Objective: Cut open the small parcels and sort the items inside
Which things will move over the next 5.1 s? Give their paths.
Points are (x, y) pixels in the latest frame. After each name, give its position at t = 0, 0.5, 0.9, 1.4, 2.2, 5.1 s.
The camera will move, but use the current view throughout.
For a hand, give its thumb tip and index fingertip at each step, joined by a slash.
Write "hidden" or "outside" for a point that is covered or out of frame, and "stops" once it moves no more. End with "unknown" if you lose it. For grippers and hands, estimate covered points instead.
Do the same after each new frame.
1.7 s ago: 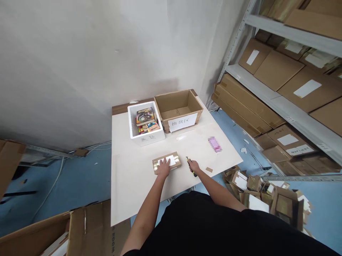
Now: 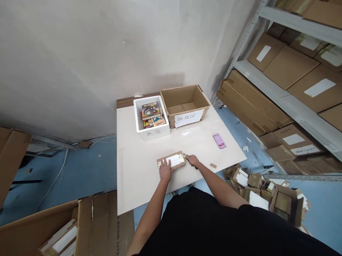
small cardboard parcel: (172, 161) (171, 161) (171, 162) (172, 164) (172, 163) (160, 161)
yellow and black utility knife: (190, 161) (190, 158) (191, 160) (192, 164) (196, 163) (171, 164)
left hand: (174, 168)/(170, 160) (173, 167)/(169, 160) (174, 168)/(169, 160) (172, 170)/(170, 162) (173, 167)/(168, 162) (107, 188)/(96, 177)
right hand: (185, 154)/(189, 162) (184, 154)/(188, 162) (185, 156)/(188, 163) (185, 161)/(190, 168) (192, 158)/(193, 164) (168, 159)/(169, 162)

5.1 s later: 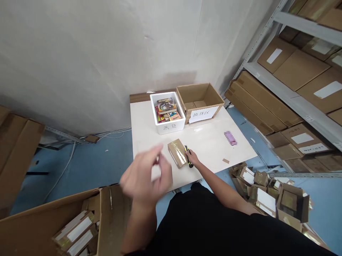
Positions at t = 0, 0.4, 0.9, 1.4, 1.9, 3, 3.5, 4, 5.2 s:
yellow and black utility knife: (189, 156) (187, 151) (176, 146) (184, 155) (193, 154) (194, 153) (200, 157) (185, 146) (198, 159)
left hand: (159, 163)/(151, 152) (179, 158)/(174, 143) (180, 161)/(174, 147) (180, 162)/(173, 147) (180, 160)/(173, 147) (177, 155)/(175, 148) (176, 153)/(174, 147) (169, 165)/(170, 159) (180, 165)/(178, 156)
right hand: (186, 151)/(186, 154) (184, 148)/(184, 148) (174, 145)/(176, 146) (186, 163)/(185, 159) (189, 156)/(193, 157) (188, 146)/(192, 152) (192, 151)/(196, 157) (178, 144)/(183, 144) (193, 151)/(197, 158)

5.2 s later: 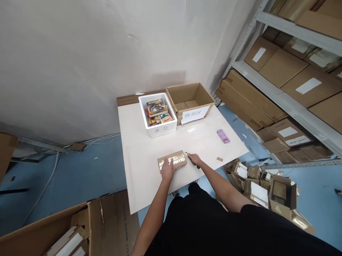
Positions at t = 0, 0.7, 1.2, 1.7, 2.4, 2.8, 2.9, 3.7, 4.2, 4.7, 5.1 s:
small cardboard parcel: (172, 161) (174, 160) (184, 155) (189, 154) (192, 154) (191, 152) (191, 152) (191, 154) (192, 154) stops
yellow and black utility knife: (193, 160) (202, 167) (212, 147) stops
left hand: (175, 168)/(172, 159) (171, 164)/(169, 155) (185, 158)/(175, 155) (187, 154)/(180, 155) (184, 157)/(177, 152) (192, 163)/(192, 162) (194, 165)/(193, 163) (197, 168)/(196, 167) stops
right hand: (187, 153)/(191, 160) (199, 158)/(200, 164) (204, 147)/(205, 145) unknown

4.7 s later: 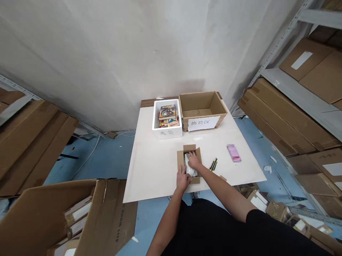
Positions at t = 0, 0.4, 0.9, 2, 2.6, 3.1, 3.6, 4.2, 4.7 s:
small cardboard parcel: (189, 164) (191, 163) (189, 162) (185, 162) (164, 163) (168, 162) stops
green and white product box: (187, 158) (189, 159) (190, 157) (185, 154) (194, 152) (194, 158) stops
left hand: (190, 180)/(190, 179) (190, 180)/(190, 178) (189, 177)/(189, 176) (185, 176)/(186, 174) (161, 176)/(163, 176) (183, 165)/(185, 157) (193, 161)/(195, 154) (194, 156)/(195, 152) (196, 164)/(197, 152)
right hand: (189, 162)/(187, 154) (192, 176)/(185, 161) (193, 166)/(186, 156) (184, 152)/(184, 145) (193, 150)/(194, 143) (194, 165)/(192, 151) (195, 167)/(195, 156) (197, 158)/(198, 150) (199, 159)/(199, 150)

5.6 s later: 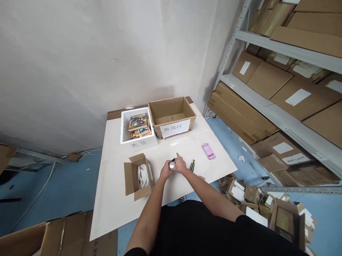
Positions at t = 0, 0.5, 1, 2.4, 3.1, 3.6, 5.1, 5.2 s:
green and white product box: (172, 166) (174, 166) (175, 167) (175, 167) (174, 168) (172, 167) (172, 163) (171, 159)
light green bottle with silver cap: (172, 165) (172, 148) (165, 149) (168, 146) (172, 162) (172, 166) hidden hidden
left hand: (174, 171)/(172, 162) (177, 171)/(170, 157) (171, 145)/(157, 129) (170, 139)/(163, 127) (174, 165)/(173, 156) (164, 166)/(165, 162) (171, 165)/(167, 161) (170, 162)/(166, 158)
right hand: (171, 170)/(173, 165) (169, 142)/(176, 138) (167, 147)/(169, 137) (171, 161)/(174, 137) (177, 162)/(179, 167) (177, 163)/(177, 164) (174, 164)/(174, 160) (173, 161)/(173, 157)

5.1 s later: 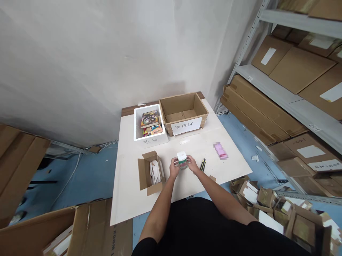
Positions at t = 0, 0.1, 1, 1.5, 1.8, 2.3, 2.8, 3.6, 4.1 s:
small cardboard parcel: (152, 172) (152, 172) (152, 172) (149, 174) (154, 172) (171, 171) (181, 171) outside outside
green and white product box: (182, 160) (181, 157) (168, 116) stops
left hand: (182, 163)/(178, 159) (181, 160)/(177, 155) (151, 130)/(149, 125) (152, 190)/(152, 185) (159, 189)/(159, 184) (167, 190)/(171, 186) (173, 187)/(177, 187) outside (272, 226)/(277, 220)
right hand: (185, 162)/(184, 158) (184, 159)/(183, 155) (170, 125)/(172, 116) (160, 184)/(154, 173) (165, 186)/(159, 175) (178, 190)/(178, 172) (184, 190)/(189, 175) outside (297, 241)/(310, 232)

